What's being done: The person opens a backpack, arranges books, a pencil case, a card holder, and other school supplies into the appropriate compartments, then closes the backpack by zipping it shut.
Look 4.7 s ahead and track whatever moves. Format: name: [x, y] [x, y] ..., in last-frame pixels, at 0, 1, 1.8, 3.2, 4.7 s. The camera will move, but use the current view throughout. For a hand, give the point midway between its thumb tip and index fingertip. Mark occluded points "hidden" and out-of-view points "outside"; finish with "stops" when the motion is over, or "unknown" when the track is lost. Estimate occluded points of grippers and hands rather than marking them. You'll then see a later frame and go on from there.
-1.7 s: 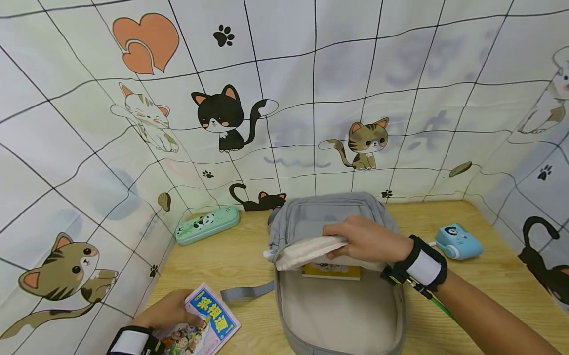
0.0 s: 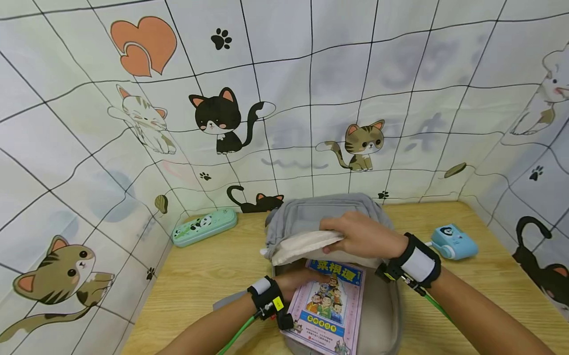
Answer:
pink illustrated book: [326, 304] [332, 303] [343, 282] hidden hidden
left hand: [337, 281] [331, 293] [343, 287] [292, 251] [272, 255]
right hand: [327, 248] [327, 248] [328, 254] [326, 291] [278, 244]

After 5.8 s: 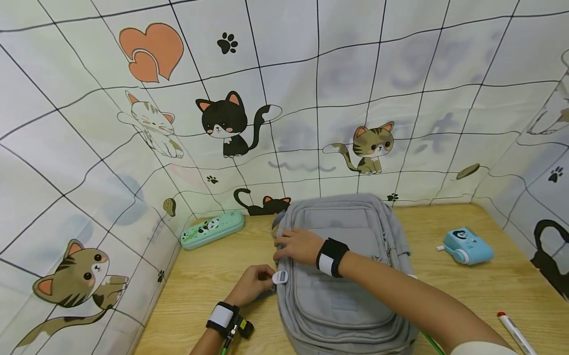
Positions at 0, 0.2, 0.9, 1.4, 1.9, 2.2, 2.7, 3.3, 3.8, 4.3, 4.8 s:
left hand: [281, 280] [280, 285] [279, 308] [282, 315] [281, 324] [283, 335] [276, 304] [286, 289] [285, 287] [304, 218] [306, 225]
right hand: [283, 256] [283, 256] [282, 255] [282, 275] [280, 282] [279, 281] [275, 323] [283, 350] outside [353, 273] [359, 265]

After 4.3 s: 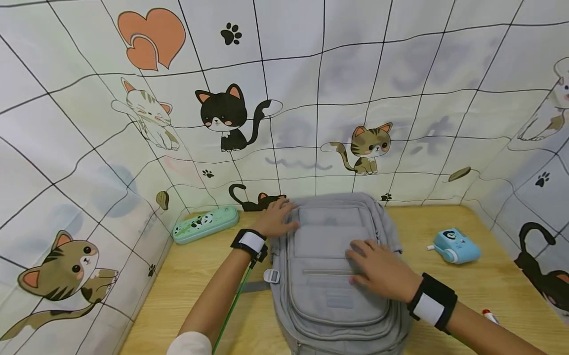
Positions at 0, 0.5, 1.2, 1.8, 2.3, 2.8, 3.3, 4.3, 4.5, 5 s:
gray backpack: [337, 269] [337, 270] [332, 276] [333, 276] [320, 271] [321, 271] [312, 269] [315, 269] stops
left hand: [300, 216] [302, 222] [286, 240] [297, 233] [274, 247] [273, 250] [358, 288] [384, 319] stops
right hand: [348, 270] [354, 263] [348, 258] [347, 265] [331, 249] [333, 247] [385, 297] [395, 287] [399, 279] [402, 254]

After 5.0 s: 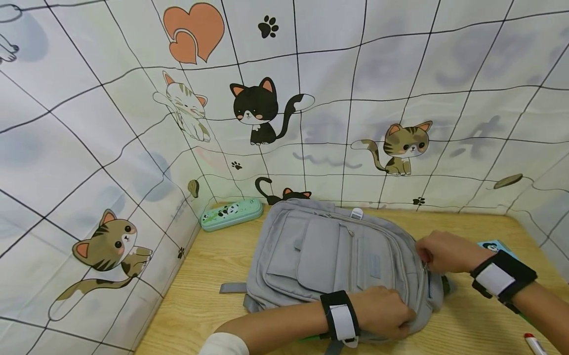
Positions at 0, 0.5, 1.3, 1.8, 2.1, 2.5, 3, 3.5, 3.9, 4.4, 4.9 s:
left hand: [409, 331] [409, 332] [409, 335] [396, 252] [412, 230] [411, 237] [405, 234] [393, 222] [392, 220] [385, 219] [375, 214]
right hand: [434, 262] [424, 245] [413, 225] [414, 225] [421, 247] [423, 255] [420, 254] [422, 255] [409, 239] stops

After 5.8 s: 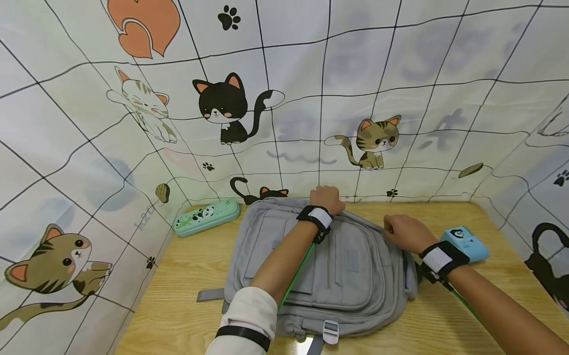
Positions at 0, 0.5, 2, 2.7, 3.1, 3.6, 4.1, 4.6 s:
left hand: [341, 205] [319, 202] [298, 205] [290, 216] stops
right hand: [391, 233] [391, 233] [338, 213] [300, 215] [302, 213] [306, 212] [322, 215] [330, 216]

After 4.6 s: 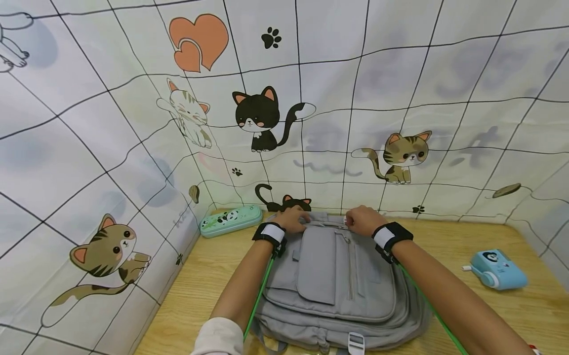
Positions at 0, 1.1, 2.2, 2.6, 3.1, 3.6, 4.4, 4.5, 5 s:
gray backpack: [340, 280] [344, 280] [343, 281] [343, 280] [342, 280] [341, 279] [341, 279] [342, 277] [351, 286]
left hand: [311, 225] [312, 225] [311, 225] [312, 225] [311, 225] [311, 225] [291, 275] [292, 274] [300, 258]
right hand: [353, 226] [393, 237] [406, 249] [416, 266] [417, 272] [416, 274] [369, 231] [372, 232] [405, 266]

